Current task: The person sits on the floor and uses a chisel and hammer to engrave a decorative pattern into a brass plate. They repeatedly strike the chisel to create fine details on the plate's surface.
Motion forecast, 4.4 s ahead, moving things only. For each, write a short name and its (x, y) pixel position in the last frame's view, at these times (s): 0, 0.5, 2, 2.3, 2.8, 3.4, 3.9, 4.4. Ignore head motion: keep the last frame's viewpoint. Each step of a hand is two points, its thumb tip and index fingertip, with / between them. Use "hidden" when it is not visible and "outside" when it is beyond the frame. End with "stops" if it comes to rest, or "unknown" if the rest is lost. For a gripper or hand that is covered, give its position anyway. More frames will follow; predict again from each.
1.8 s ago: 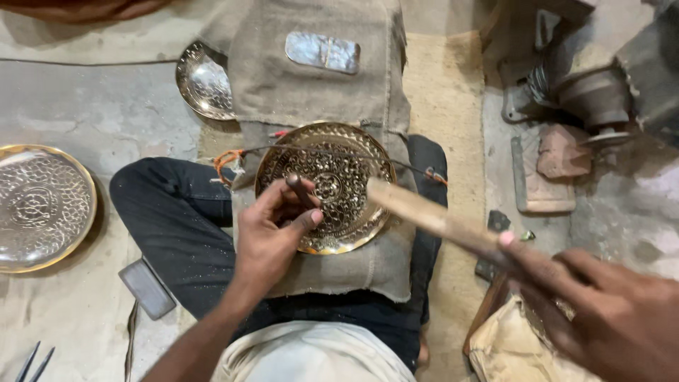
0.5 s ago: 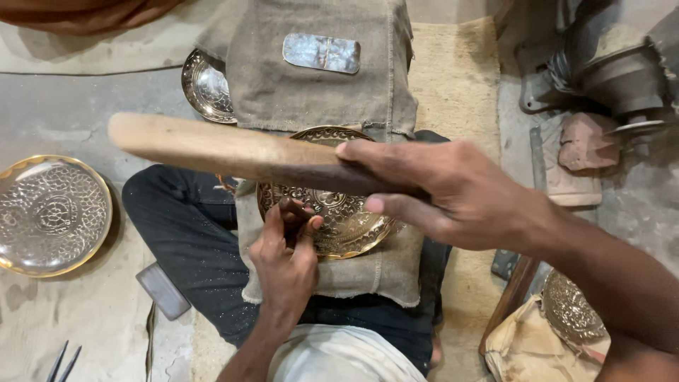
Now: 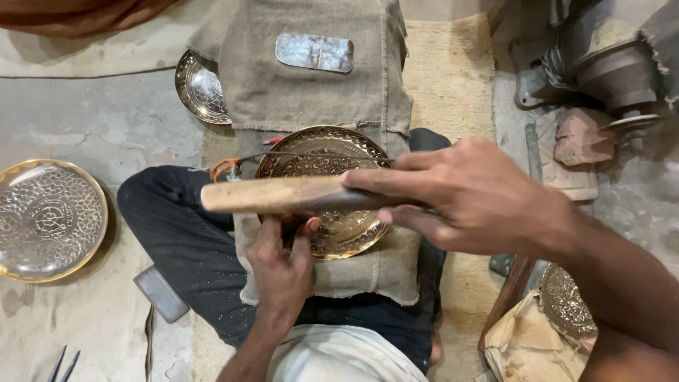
flat wooden mallet stick: (324, 193) (278, 171) (320, 159) (300, 150) (331, 178) (324, 179) (331, 170) (335, 164)
small metal chisel: (290, 222) (291, 213) (307, 195) (304, 194) (302, 201) (303, 205) (305, 198) (311, 195)
left hand: (305, 220)/(298, 201) (303, 226)/(302, 203) (308, 215)/(317, 183) (306, 212)/(311, 190) (304, 212)/(310, 184) (307, 215)/(312, 193) (309, 218)/(313, 191) (310, 214)/(320, 186)
right hand: (380, 225)/(347, 185) (373, 207)/(338, 157) (402, 216)/(398, 153) (390, 214)/(373, 162) (387, 216)/(368, 171) (397, 223)/(378, 179) (399, 217)/(385, 168) (414, 216)/(407, 160)

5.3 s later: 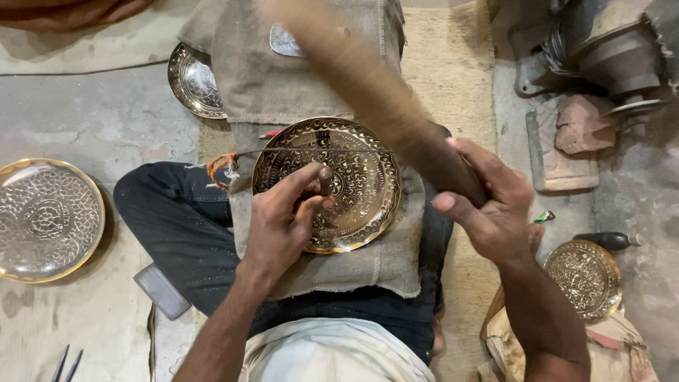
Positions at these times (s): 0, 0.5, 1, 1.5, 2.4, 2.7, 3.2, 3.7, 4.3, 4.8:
flat wooden mallet stick: (380, 101) (346, 109) (350, 165) (359, 140) (367, 147) (457, 176) (483, 253) (433, 242) (445, 268) (415, 250)
small metal chisel: (324, 181) (325, 181) (318, 189) (331, 181) (327, 179) (361, 197) (370, 204) stops
left hand: (317, 199)/(322, 165) (314, 197)/(321, 164) (313, 199)/(326, 170) (311, 201)/(330, 167) (315, 192)/(326, 166) (346, 202)/(378, 186) (351, 210)/(389, 193) (351, 210)/(386, 194) (348, 213)/(384, 201) (350, 219)/(385, 202)
right hand: (440, 193)/(456, 131) (419, 196)/(418, 142) (411, 218)/(405, 167) (423, 203)/(424, 151) (424, 211)/(428, 158) (443, 254)/(442, 231) (422, 306)/(426, 288) (412, 302)/(419, 283) (409, 304)/(412, 287) (408, 307)/(408, 299)

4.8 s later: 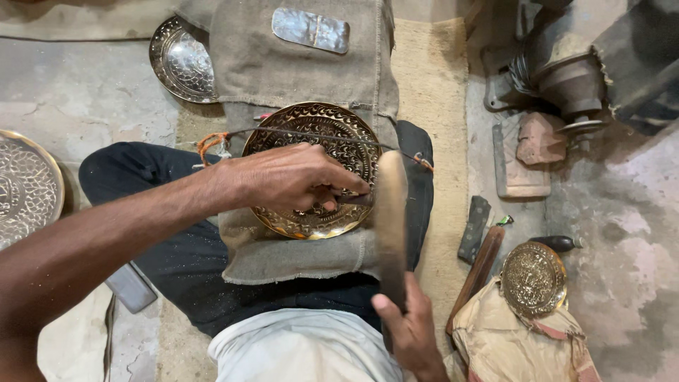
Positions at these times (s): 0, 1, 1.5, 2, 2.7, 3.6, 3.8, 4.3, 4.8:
flat wooden mallet stick: (392, 244) (412, 237) (464, 236) (421, 228) (389, 193) (439, 192) (449, 176) (457, 152) (368, 141)
small metal chisel: (354, 198) (357, 196) (357, 193) (350, 181) (345, 178) (350, 182) (351, 182) (310, 173) (305, 178)
left hand: (335, 208)/(370, 193) (333, 198)/(367, 190) (331, 191)/(368, 185) (332, 190)/(361, 167) (316, 183)/(353, 163) (322, 186)/(357, 167) (315, 187)/(357, 171) (315, 192)/(320, 157) (300, 196)/(305, 161)
right hand: (384, 298)/(384, 291) (391, 291)/(397, 277) (418, 281)/(414, 267) (400, 281)/(401, 269) (403, 253)/(407, 244) (411, 251)/(406, 240) (415, 249)/(411, 223) (435, 214)/(441, 197) (410, 175)/(408, 144)

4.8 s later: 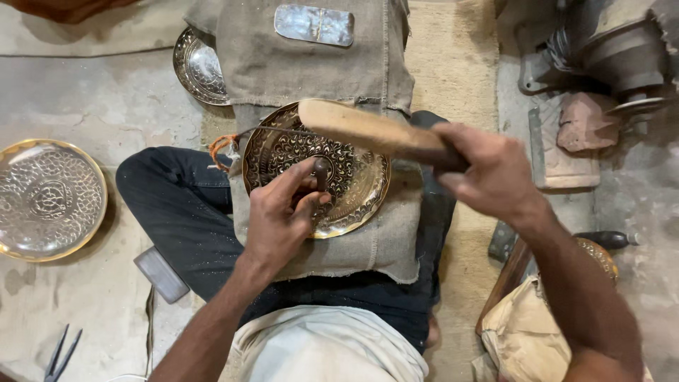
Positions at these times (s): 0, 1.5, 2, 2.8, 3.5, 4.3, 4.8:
flat wooden mallet stick: (384, 135) (350, 156) (362, 118) (355, 160) (314, 76) (285, 136) (285, 141)
small metal chisel: (320, 175) (321, 180) (323, 175) (322, 181) (309, 175) stops
left hand: (316, 193)/(319, 158) (315, 195)/(323, 161) (314, 196)/(325, 162) (316, 191)/(322, 172) (328, 187)/(316, 166) (325, 190)/(315, 167) (316, 190)/(313, 170)
right hand: (430, 169)/(427, 135) (401, 190)/(414, 166) (402, 189)/(410, 163) (421, 197)/(428, 169) (417, 155)/(396, 110) (388, 135)/(362, 93) (397, 136)/(376, 119)

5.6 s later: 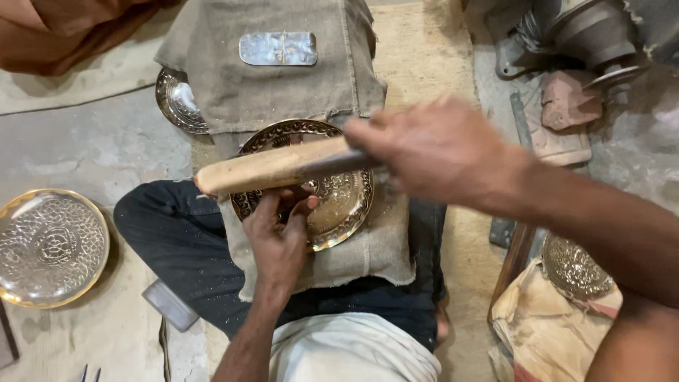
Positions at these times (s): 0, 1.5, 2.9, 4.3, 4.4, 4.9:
flat wooden mallet stick: (297, 162) (298, 142) (344, 176) (356, 188) (364, 177) (328, 135)
small metal chisel: (294, 193) (301, 191) (309, 200) (326, 208) (314, 196) (311, 194)
left hand: (298, 207)/(304, 180) (305, 208)/(308, 182) (314, 209)/(320, 188) (323, 219)/(331, 197) (320, 213)/(322, 182) (314, 213)/(312, 182)
right hand: (368, 152)/(362, 141) (372, 186)/(348, 134) (402, 198)/(383, 157) (408, 242)/(408, 197) (410, 234)/(414, 187) (395, 197)/(384, 149)

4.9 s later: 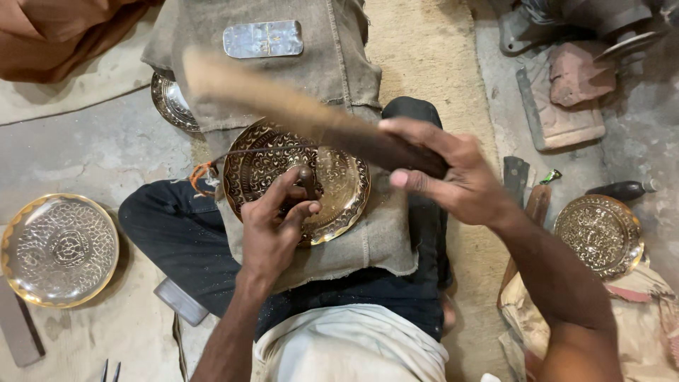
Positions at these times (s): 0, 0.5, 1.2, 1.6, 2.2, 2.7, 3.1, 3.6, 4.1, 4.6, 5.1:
flat wooden mallet stick: (316, 119) (329, 164) (325, 109) (328, 104) (326, 96) (390, 131) (383, 185) (438, 187) (393, 195) (441, 185) (433, 206)
small metal chisel: (307, 184) (306, 190) (307, 181) (309, 183) (281, 176) (344, 186) (339, 188) (348, 186) stops
left hand: (311, 203)/(307, 171) (308, 199)/(309, 170) (309, 203)/(306, 166) (313, 204)/(308, 165) (295, 196)/(288, 157) (329, 203)/(352, 169) (334, 206)/(352, 170) (331, 201)/(352, 170) (332, 202)/(353, 170) (319, 203)/(353, 173) (328, 206)/(354, 175)
right hand: (392, 182)/(378, 132) (398, 191)/(380, 141) (402, 188)/(385, 143) (405, 192)/(388, 151) (360, 179)/(380, 142) (403, 215)/(412, 193) (420, 252)/(429, 218) (434, 254)/(438, 227) (416, 263)/(424, 234) (419, 264)/(423, 250) (425, 283)/(430, 267)

